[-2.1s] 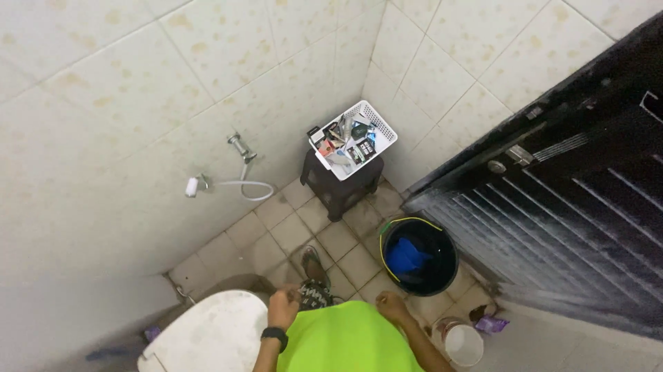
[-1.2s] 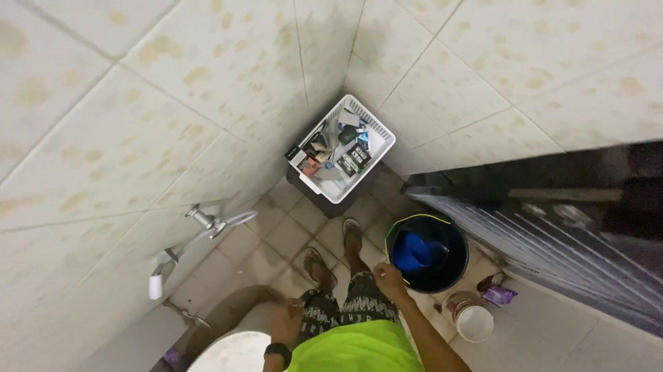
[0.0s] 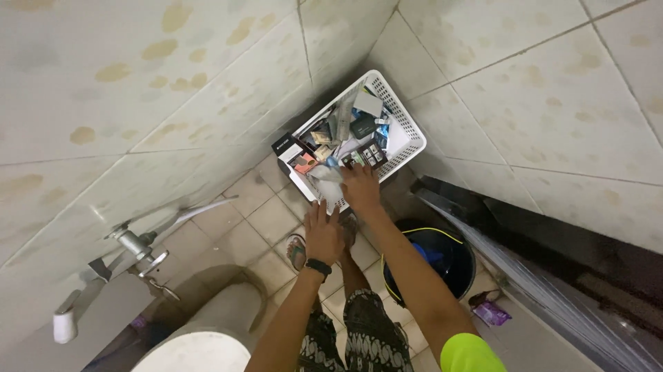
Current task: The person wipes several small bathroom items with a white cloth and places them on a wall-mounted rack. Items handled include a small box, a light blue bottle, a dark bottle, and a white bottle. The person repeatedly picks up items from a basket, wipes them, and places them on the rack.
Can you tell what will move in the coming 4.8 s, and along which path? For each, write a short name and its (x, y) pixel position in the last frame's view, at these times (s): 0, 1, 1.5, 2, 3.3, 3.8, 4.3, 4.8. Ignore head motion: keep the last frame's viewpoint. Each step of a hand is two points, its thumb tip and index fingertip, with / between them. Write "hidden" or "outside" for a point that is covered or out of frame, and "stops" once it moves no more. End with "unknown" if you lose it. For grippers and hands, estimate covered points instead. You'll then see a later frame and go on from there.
white cloth: (327, 183) (325, 184) (361, 157) (345, 164) (337, 239) outside outside outside
light blue bottle: (334, 163) (334, 163) (334, 163) (333, 168) (326, 227) outside outside outside
left hand: (339, 228)/(337, 209) (338, 230)/(335, 211) (339, 230)/(336, 210) (340, 229)/(335, 212) (316, 232)/(321, 207) (268, 353)/(296, 312) outside outside
right hand: (342, 183)/(342, 169) (329, 187)/(335, 188) (350, 173)/(359, 162) (338, 178)/(339, 172) (319, 241)/(329, 221) outside outside outside

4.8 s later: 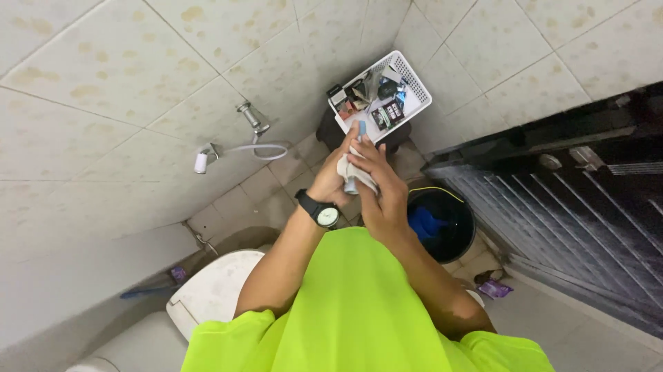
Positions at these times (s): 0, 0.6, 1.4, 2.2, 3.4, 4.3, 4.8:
white cloth: (355, 172) (383, 176) (379, 177) (353, 149) (345, 174) (351, 151) (332, 145)
light blue bottle: (355, 157) (393, 141) (378, 154) (362, 170) (320, 167) (328, 143) (332, 130)
left hand: (360, 124)/(379, 138) (372, 122)/(395, 120) (362, 125)/(382, 128) (344, 149)/(362, 155) (281, 159)/(301, 153) (327, 143)/(355, 137) (316, 124)/(348, 118)
right hand: (357, 173)/(349, 154) (390, 187)/(384, 152) (391, 177)/(382, 158) (363, 163)/(358, 145) (347, 175)/(334, 179) (341, 161)/(349, 150) (338, 162)/(343, 128)

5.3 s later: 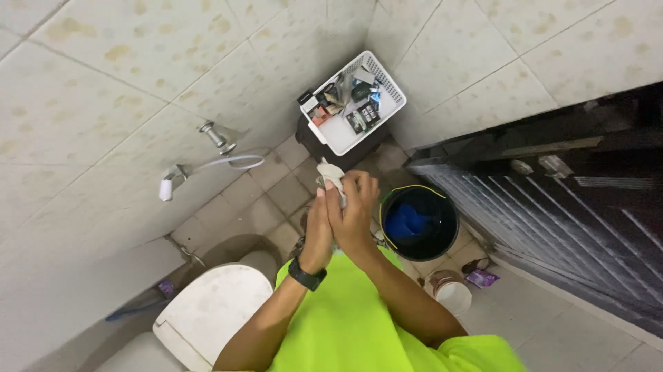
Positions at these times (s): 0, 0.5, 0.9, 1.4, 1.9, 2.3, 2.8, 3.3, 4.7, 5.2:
white cloth: (330, 176) (346, 202) (341, 194) (301, 198) (300, 182) (298, 176) (341, 158) (358, 148) (346, 131) (346, 131)
light blue bottle: (308, 178) (325, 189) (310, 195) (288, 187) (301, 173) (309, 164) (318, 155) (324, 139) (272, 314) outside
left hand: (321, 189)/(337, 181) (321, 163)/(331, 182) (325, 170)/(321, 181) (278, 168)/(298, 166) (263, 185)/(289, 163) (292, 182)/(310, 178) (319, 132)/(312, 143) (329, 127)/(330, 132) (267, 353)/(261, 333) unknown
right hand: (325, 184)/(335, 190) (341, 204)/(334, 184) (332, 192)/(329, 188) (295, 201)/(294, 182) (286, 176)/(289, 167) (308, 188)/(305, 167) (349, 159)/(342, 148) (355, 142)/(354, 144) (270, 321)/(266, 307) outside

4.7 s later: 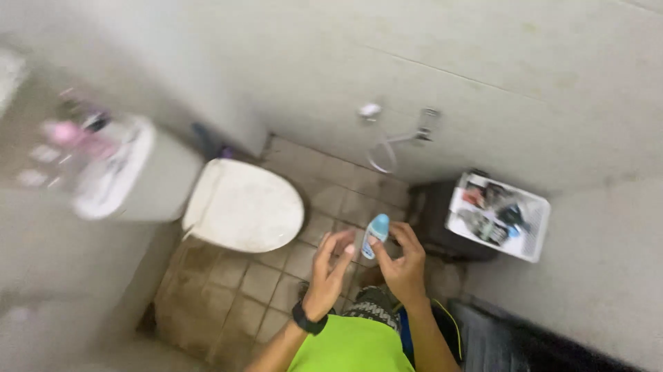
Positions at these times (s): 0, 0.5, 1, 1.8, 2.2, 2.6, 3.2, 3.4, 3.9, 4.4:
light blue bottle: (375, 236) (203, 254) (138, 211) outside outside outside outside outside hidden hidden
right hand: (371, 237)/(375, 228) (198, 263)/(205, 248) (134, 220)/(142, 209) outside outside outside outside outside outside outside

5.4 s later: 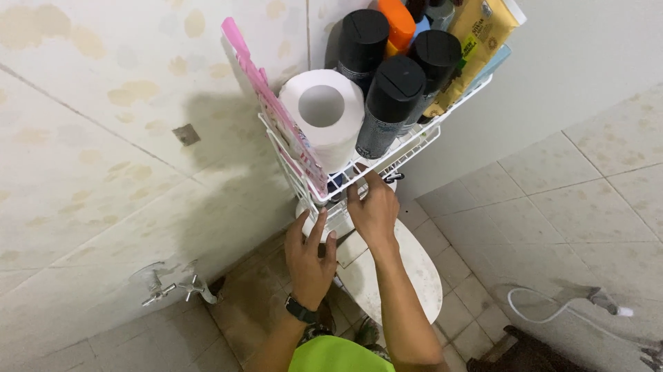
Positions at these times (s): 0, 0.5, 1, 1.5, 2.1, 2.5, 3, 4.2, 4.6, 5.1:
left hand: (331, 233)/(325, 212) (335, 235)/(327, 214) (332, 239)/(326, 217) (332, 259)/(331, 249) (412, 361)/(407, 354) outside outside outside outside outside
right hand: (355, 186)/(355, 171) (356, 187)/(353, 169) (367, 190)/(365, 175) (389, 241)/(384, 230) outside outside outside outside outside outside

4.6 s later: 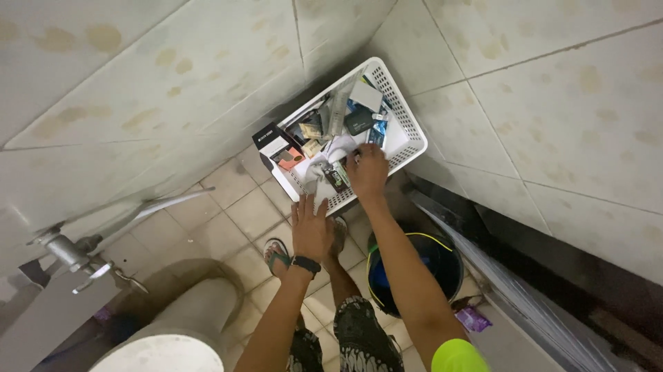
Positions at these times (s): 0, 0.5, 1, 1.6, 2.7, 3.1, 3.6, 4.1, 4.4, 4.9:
white cloth: (317, 177) (317, 177) (317, 177) (320, 181) (314, 308) outside outside outside outside outside
dark green-black bottle: (358, 121) (358, 122) (335, 185) (295, 223) (303, 321) outside outside outside outside outside
left hand: (329, 220)/(325, 201) (328, 213)/(324, 197) (314, 182)/(318, 175) (287, 208)/(288, 201) (314, 284)/(302, 260) outside outside outside outside outside
right hand: (352, 156)/(361, 144) (347, 130)/(372, 113) (330, 193)/(351, 174) (325, 185)/(327, 170) (314, 318)/(312, 291) outside outside outside outside outside

